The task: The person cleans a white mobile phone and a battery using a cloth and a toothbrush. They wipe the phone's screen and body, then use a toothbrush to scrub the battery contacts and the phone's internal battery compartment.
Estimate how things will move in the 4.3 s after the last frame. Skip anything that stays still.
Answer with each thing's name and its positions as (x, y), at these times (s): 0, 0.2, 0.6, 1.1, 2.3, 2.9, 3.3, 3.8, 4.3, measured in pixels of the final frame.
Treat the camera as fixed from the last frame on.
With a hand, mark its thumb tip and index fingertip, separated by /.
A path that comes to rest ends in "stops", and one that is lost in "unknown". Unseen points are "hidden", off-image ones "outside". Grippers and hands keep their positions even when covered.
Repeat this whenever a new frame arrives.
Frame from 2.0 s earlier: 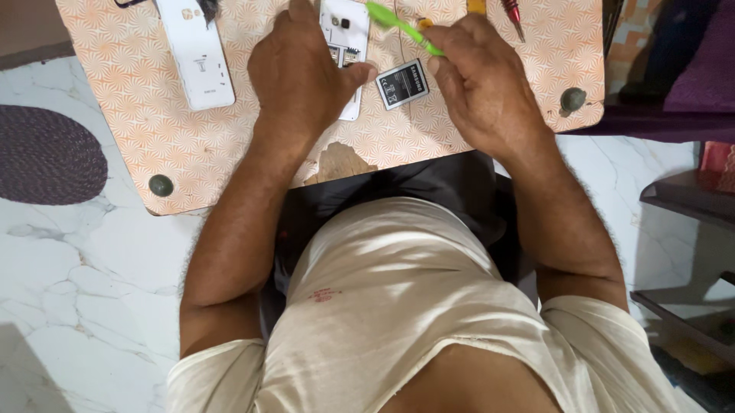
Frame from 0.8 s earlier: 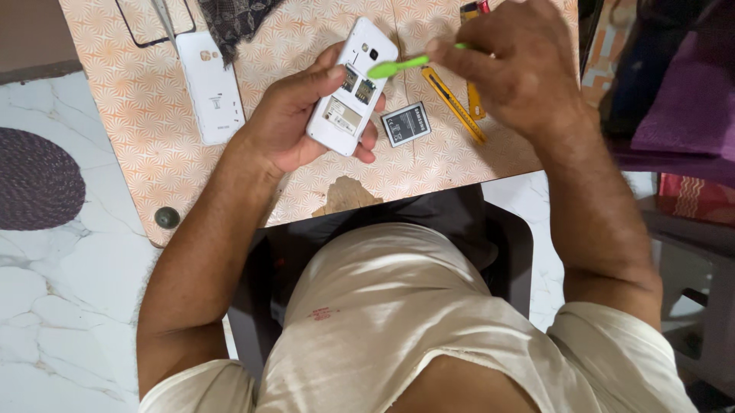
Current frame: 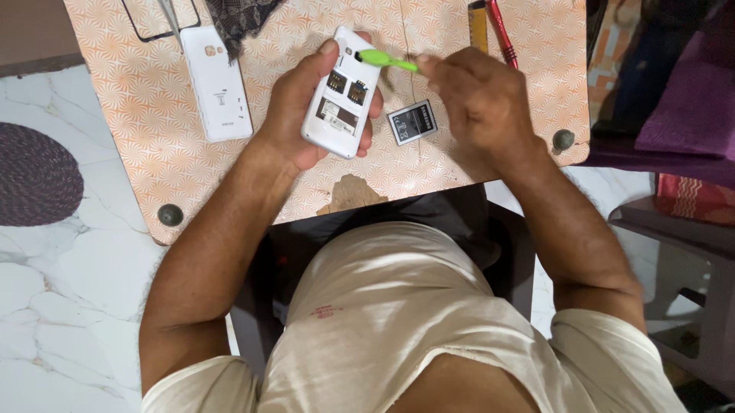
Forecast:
white mobile phone: (343, 92) (343, 88) (348, 84) (353, 88) (354, 87) (362, 87) (364, 93) (367, 97) (362, 93)
green toothbrush: (419, 69) (415, 72) (418, 80) (425, 93) (436, 94) (432, 92) (434, 103) (420, 95) (431, 103)
left hand: (327, 39)/(375, 41) (324, 36)/(371, 26) (327, 37)/(366, 13) (333, 40)/(373, 19) (333, 47)/(369, 10) (345, 49)/(378, 12) (343, 51)/(378, 17) (345, 47)/(391, 24) (341, 42)/(384, 21)
right hand: (433, 79)/(412, 64) (431, 85)/(412, 69) (433, 90)/(409, 75) (443, 88)/(428, 73) (446, 92)/(434, 81) (443, 94)/(427, 80) (446, 100)/(432, 87) (431, 99)/(412, 86) (438, 108)/(428, 90)

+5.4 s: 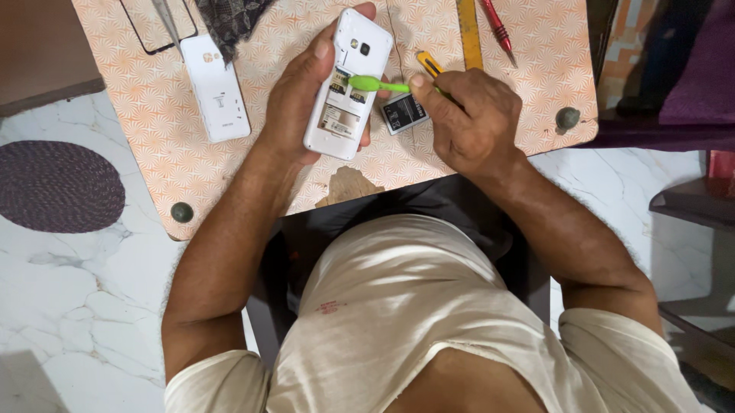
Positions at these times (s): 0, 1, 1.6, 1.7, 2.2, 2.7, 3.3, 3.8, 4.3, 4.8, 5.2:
green toothbrush: (413, 89) (405, 98) (424, 86) (442, 71) (408, 86) (382, 95) (406, 102) (411, 88) (424, 86) (409, 92) (409, 95)
left hand: (322, 42)/(365, 12) (328, 47)/(378, 22) (311, 43)/(359, 12) (304, 41)/(352, 8) (308, 40)/(355, 9) (313, 48)/(368, 34) (314, 44)/(364, 25) (313, 46)/(357, 16) (307, 44)/(356, 15) (306, 46)/(358, 15) (308, 46)/(362, 17)
right hand: (432, 94)/(414, 79) (425, 90)/(403, 78) (450, 98)/(428, 77) (463, 94)/(451, 68) (427, 94)/(407, 76) (407, 102)/(392, 84) (433, 91)/(420, 76) (431, 93)/(419, 77) (447, 100)/(436, 74) (444, 95)/(429, 84) (449, 100)/(436, 88)

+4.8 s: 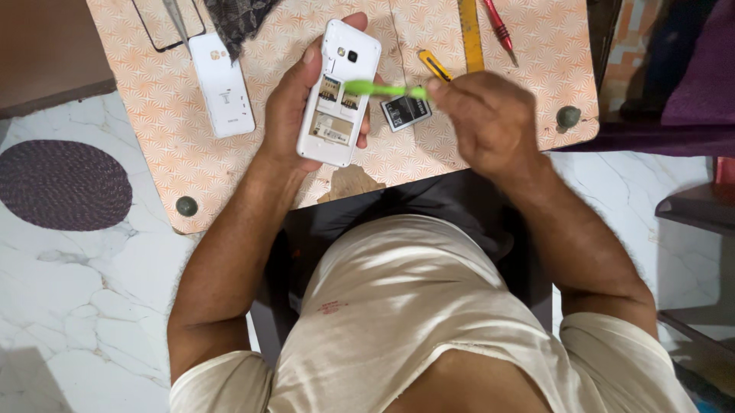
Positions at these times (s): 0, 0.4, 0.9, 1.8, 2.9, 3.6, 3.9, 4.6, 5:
green toothbrush: (410, 93) (410, 96) (405, 107) (403, 95) (404, 107) (404, 94) (400, 108) (409, 100) (404, 95)
right hand: (445, 97)/(430, 85) (451, 101)/(437, 89) (442, 107)/(426, 90) (438, 106)/(425, 90) (432, 119)/(417, 101) (444, 111)/(421, 97) (436, 110)/(419, 96) (451, 107)/(437, 94) (443, 109)/(430, 93)

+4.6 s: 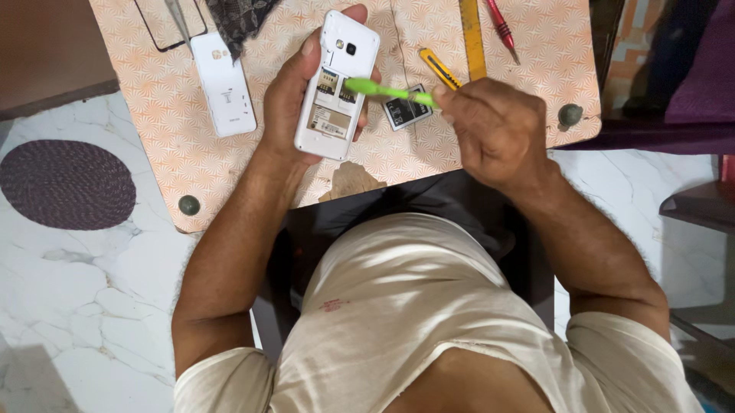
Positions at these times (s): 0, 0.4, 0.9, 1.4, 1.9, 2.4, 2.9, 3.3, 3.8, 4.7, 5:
white mobile phone: (338, 85) (340, 84) (341, 81) (334, 81) (341, 82) (340, 85) (340, 84) (336, 73) (339, 73) (348, 61) (353, 69)
green toothbrush: (410, 96) (404, 91) (401, 86) (414, 93) (411, 91) (406, 108) (405, 87) (450, 46) (409, 78) (390, 92) (387, 88)
left hand: (306, 39)/(358, 10) (309, 39)/(362, 10) (310, 36)/(363, 12) (305, 38)/(357, 7) (310, 40)/(363, 11) (310, 40)/(362, 15) (310, 40)/(363, 11) (303, 31)/outside (333, 42)/outside (336, 23)/outside (361, 37)/outside
right hand: (452, 103)/(438, 90) (444, 106)/(430, 89) (444, 101)/(428, 82) (449, 102)/(435, 87) (445, 102)/(433, 87) (439, 115)/(420, 100) (448, 100)/(431, 86) (472, 82)/(457, 65) (437, 99)/(418, 89) (418, 111)/(401, 106) (418, 110)/(401, 107)

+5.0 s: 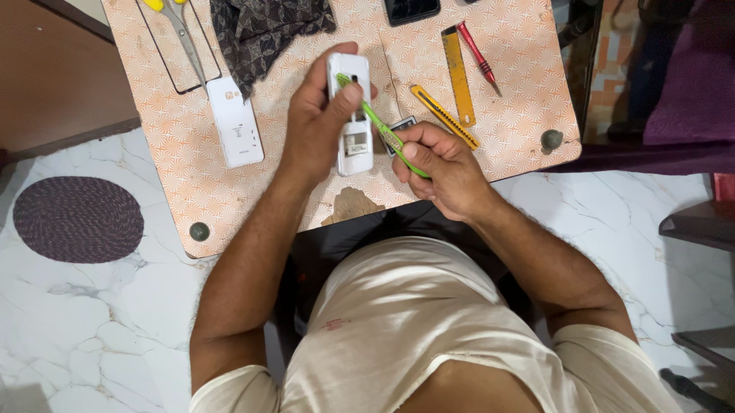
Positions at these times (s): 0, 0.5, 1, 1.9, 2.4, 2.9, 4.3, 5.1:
white mobile phone: (351, 114) (338, 116) (341, 129) (340, 132) (349, 129) stops
green toothbrush: (382, 128) (406, 116) (379, 140) (392, 143) (383, 135) (382, 142) (382, 137) (400, 142)
left hand: (356, 87)/(355, 49) (301, 71)/(357, 57) (320, 77)/(379, 79) (320, 81)/(375, 82) (323, 78)/(379, 75) (322, 82)/(378, 79) stops
right hand: (411, 147)/(396, 144) (426, 143)/(416, 120) (411, 156)/(389, 139) (425, 159)/(401, 143) (416, 153)/(399, 135) (414, 157)/(393, 141) (419, 151)/(398, 136) (427, 154)/(410, 139)

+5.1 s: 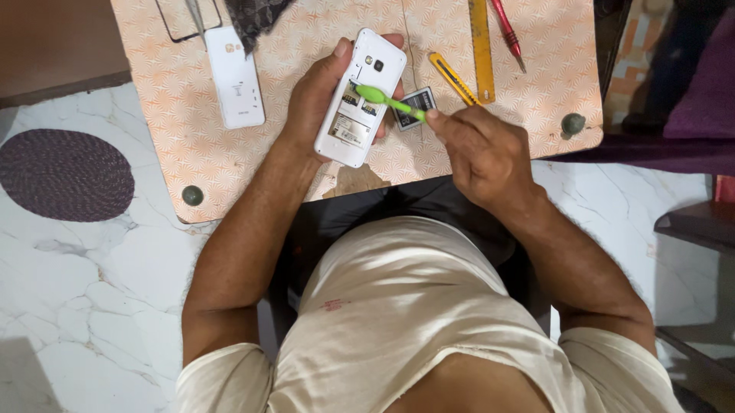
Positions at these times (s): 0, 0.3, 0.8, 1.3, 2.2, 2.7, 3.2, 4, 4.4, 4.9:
white mobile phone: (361, 98) (361, 100) (360, 96) (358, 98) (359, 99) (353, 96) (362, 94) (356, 91) (354, 96) (334, 87)
green toothbrush: (416, 114) (411, 113) (396, 116) (391, 127) (403, 108) (416, 114) (412, 107) (382, 149) (380, 151) (391, 141)
left hand: (340, 44)/(399, 43) (339, 45)/(401, 44) (339, 40)/(399, 41) (338, 43)/(397, 43) (335, 43)/(397, 41) (331, 43)/(392, 41) (340, 38)/(399, 39) (328, 37)/(389, 34) (331, 45)/(391, 41) (302, 30)/(361, 39)
right hand: (443, 129)/(428, 111) (444, 132)/(424, 111) (430, 134)/(411, 117) (432, 137)/(410, 121) (437, 125)/(418, 107) (453, 131)/(431, 115) (446, 124)/(430, 108) (410, 162)/(396, 147) (407, 167)/(392, 149) (425, 153)/(405, 140)

